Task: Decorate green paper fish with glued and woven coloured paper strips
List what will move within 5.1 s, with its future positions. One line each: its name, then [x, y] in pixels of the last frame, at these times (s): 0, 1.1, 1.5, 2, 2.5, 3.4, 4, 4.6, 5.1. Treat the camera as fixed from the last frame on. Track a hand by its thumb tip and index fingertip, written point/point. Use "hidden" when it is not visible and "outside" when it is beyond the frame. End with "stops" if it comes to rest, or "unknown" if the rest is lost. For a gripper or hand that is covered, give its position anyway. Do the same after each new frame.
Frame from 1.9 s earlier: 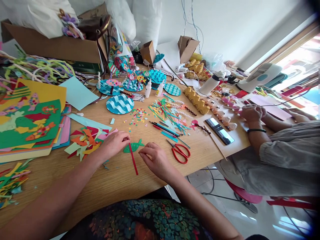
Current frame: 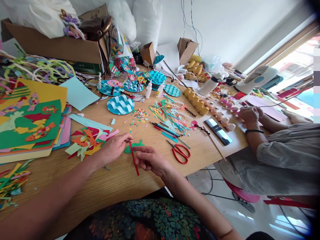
thin blue paper strip: hidden hidden hidden hidden hidden hidden [148, 155] [159, 148] [160, 149]
left hand: [124, 141]/[133, 141] [124, 142]/[132, 142] [124, 142]/[132, 142] [127, 140]/[129, 140] [128, 150]/[131, 146] [121, 147]/[124, 144] [140, 137]/[138, 137] [141, 135]/[137, 140] [143, 139]/[139, 144]
right hand: [136, 154]/[129, 151] [134, 155]/[128, 150] [137, 163]/[131, 157] [154, 163]/[148, 160] [177, 120]/[173, 119] [178, 116]/[176, 116] [145, 151]/[147, 150] [159, 149]/[158, 149] [147, 152]/[140, 152]

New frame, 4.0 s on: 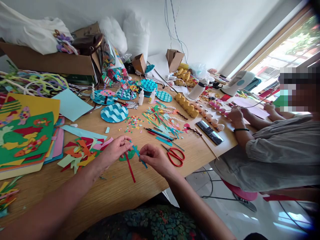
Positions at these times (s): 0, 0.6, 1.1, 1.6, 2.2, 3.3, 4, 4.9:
thin blue paper strip: [139, 155] [137, 151] [138, 155] [129, 155] [129, 155] [129, 155] [128, 155] [128, 158]
thin blue paper strip: [142, 161] [153, 153] [155, 154] stops
left hand: [133, 143]/[132, 143] [134, 142]/[131, 147] [137, 145]/[134, 151] [129, 147]/[127, 151] [126, 148]/[125, 151] stops
right hand: [139, 157]/[141, 156] [154, 154]/[152, 154] [141, 158]/[135, 159] [134, 162]/[132, 164] [132, 163]/[133, 167] [132, 163]/[132, 167] [132, 163]/[131, 168] [129, 176]/[130, 173]

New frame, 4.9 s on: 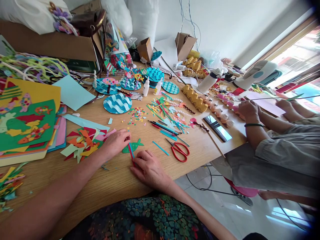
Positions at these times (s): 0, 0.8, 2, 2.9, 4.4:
left hand: [128, 140]/[128, 143] [125, 161]/[134, 158] [126, 169]/[135, 163] [120, 144]/[131, 142] [122, 158]/[131, 161]
right hand: [131, 169]/[133, 165] [140, 150]/[136, 155] [131, 143]/[131, 149] [135, 154]/[126, 153] [140, 180]/[140, 178]

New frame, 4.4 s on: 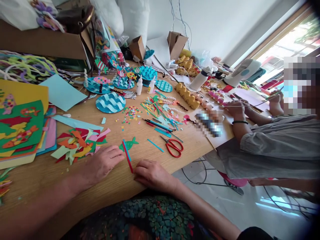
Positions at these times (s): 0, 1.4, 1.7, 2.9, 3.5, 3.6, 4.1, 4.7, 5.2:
long red paper strip: [128, 159] [126, 157] [123, 144] [124, 147] stops
short red paper strip: hidden hidden hidden hidden hidden hidden [141, 157] [141, 148] [132, 150]
left hand: [116, 157]/[126, 159] [125, 157]/[129, 160] [129, 157]/[130, 160] [111, 150]/[123, 149] [115, 156]/[127, 153] [116, 156]/[127, 154] [116, 156]/[127, 155] [117, 152]/[127, 151] [131, 142]/[126, 148]
right hand: [135, 177]/[136, 175] [134, 168]/[133, 168] [137, 161]/[133, 164] [135, 160]/[132, 162] [136, 161]/[134, 163] [136, 161]/[134, 163] [141, 156]/[139, 159] [144, 149]/[143, 152] [137, 154]/[134, 155]

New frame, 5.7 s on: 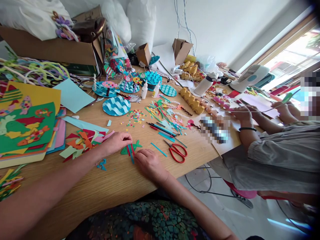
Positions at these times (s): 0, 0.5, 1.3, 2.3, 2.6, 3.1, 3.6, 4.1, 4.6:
left hand: [133, 141]/[130, 146] [130, 141]/[129, 144] [130, 141]/[128, 145] [129, 141]/[129, 143] [129, 141]/[129, 144] [126, 145]/[131, 146] [127, 164]/[136, 160] [126, 166]/[135, 161] [126, 167]/[135, 163]
right hand: [136, 157]/[134, 159] [135, 157]/[133, 159] [136, 157]/[132, 160] [133, 159]/[133, 160] [133, 163]/[132, 161] [143, 151]/[139, 154] [133, 146]/[133, 153] [131, 142]/[131, 148] [132, 140]/[130, 145]

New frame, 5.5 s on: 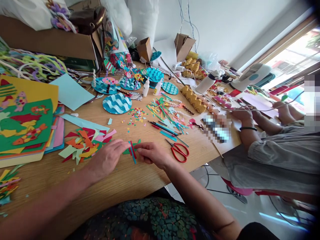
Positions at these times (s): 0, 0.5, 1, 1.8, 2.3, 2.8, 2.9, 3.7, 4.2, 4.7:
thin blue paper strip: [161, 149] [161, 149] [161, 149] [159, 147] [157, 146] [149, 153] [148, 152] [137, 148] stops
left hand: [119, 151]/[132, 148] [124, 144]/[134, 143] [124, 142]/[133, 142] [127, 138]/[133, 137] [131, 142]/[136, 142] [145, 144]/[144, 147] [144, 144]/[141, 148] [136, 141]/[133, 144] [133, 139]/[132, 142] [132, 139]/[131, 142]
right hand: [136, 151]/[129, 151] [136, 154]/[129, 152] [138, 162]/[132, 158] [162, 150]/[159, 147] [160, 147]/[157, 149] [147, 149]/[148, 152] [146, 148]/[147, 151] [140, 154]/[137, 155] stops

